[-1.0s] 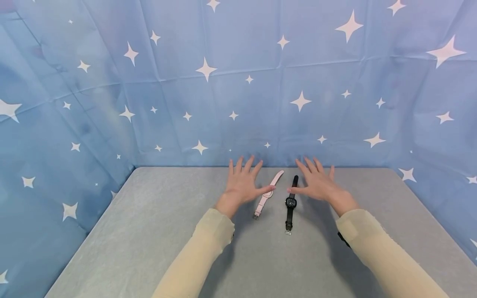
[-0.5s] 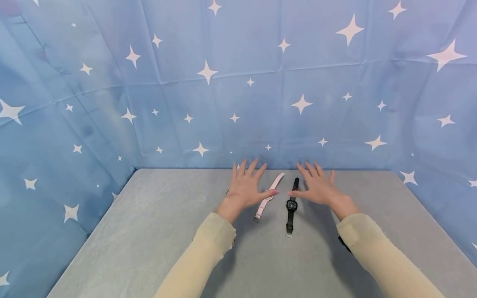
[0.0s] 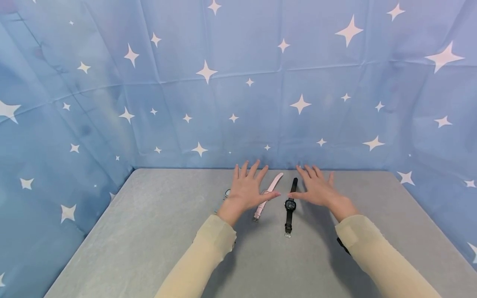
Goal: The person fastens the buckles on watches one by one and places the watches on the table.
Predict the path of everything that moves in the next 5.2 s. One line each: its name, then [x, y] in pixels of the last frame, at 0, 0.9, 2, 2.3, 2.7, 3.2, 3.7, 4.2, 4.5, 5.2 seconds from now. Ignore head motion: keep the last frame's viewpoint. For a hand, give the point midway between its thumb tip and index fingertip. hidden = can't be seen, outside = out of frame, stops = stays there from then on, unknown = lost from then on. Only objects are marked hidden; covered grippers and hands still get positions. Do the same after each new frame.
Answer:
right hand: [299, 180] [298, 182] [298, 186] [300, 184] [301, 185] [301, 187] [302, 187] [302, 188] stops

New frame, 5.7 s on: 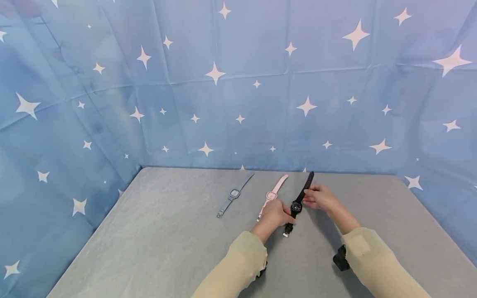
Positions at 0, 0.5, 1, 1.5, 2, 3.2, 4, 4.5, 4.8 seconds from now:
left hand: [299, 222] [299, 221] [299, 222] [299, 220] [298, 220] [290, 218] [296, 216] [296, 212] [293, 208]

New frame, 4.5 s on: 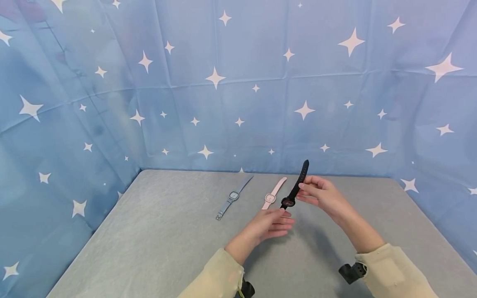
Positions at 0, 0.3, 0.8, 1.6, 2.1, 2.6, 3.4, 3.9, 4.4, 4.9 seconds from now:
black wristwatch: [288, 202] [287, 203] [287, 203] [283, 205] [282, 205] [280, 202] stops
left hand: [295, 214] [291, 210] [288, 208] [278, 201] [276, 198] [272, 199] [271, 197] [272, 197] [267, 196] [263, 192]
right hand: [305, 186] [304, 187] [303, 189] [302, 191] [301, 192] [303, 191] [291, 195] [288, 197] [295, 190] [299, 189]

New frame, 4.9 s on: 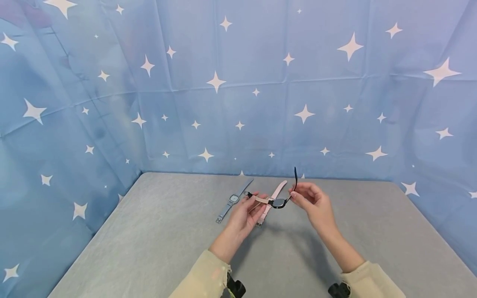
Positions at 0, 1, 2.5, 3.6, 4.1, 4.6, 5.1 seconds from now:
black wristwatch: [279, 203] [278, 204] [276, 202] [273, 206] [273, 208] [273, 211] [275, 212]
left hand: [263, 195] [257, 191] [253, 188] [252, 188] [253, 189] [255, 191] [258, 193]
right hand: [299, 192] [300, 193] [300, 191] [292, 197] [290, 199] stops

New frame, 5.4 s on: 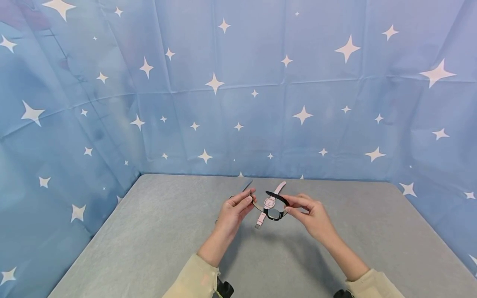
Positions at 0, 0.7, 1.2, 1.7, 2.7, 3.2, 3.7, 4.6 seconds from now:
black wristwatch: [274, 213] [275, 214] [274, 215] [276, 216] [275, 218] [275, 219] stops
left hand: [258, 194] [265, 197] [268, 197] [272, 198] [274, 202] [270, 203] [273, 205] [274, 205]
right hand: [289, 202] [289, 204] [288, 206] [288, 206] [286, 208] [285, 209] [280, 209] [281, 209]

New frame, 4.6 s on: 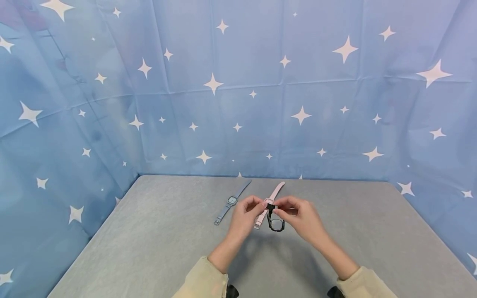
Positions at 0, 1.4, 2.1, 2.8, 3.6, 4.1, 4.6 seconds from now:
black wristwatch: [276, 222] [280, 223] [282, 224] [279, 224] [274, 223] [271, 227] [268, 230]
left hand: [273, 205] [267, 204] [265, 204] [269, 204] [281, 216] stops

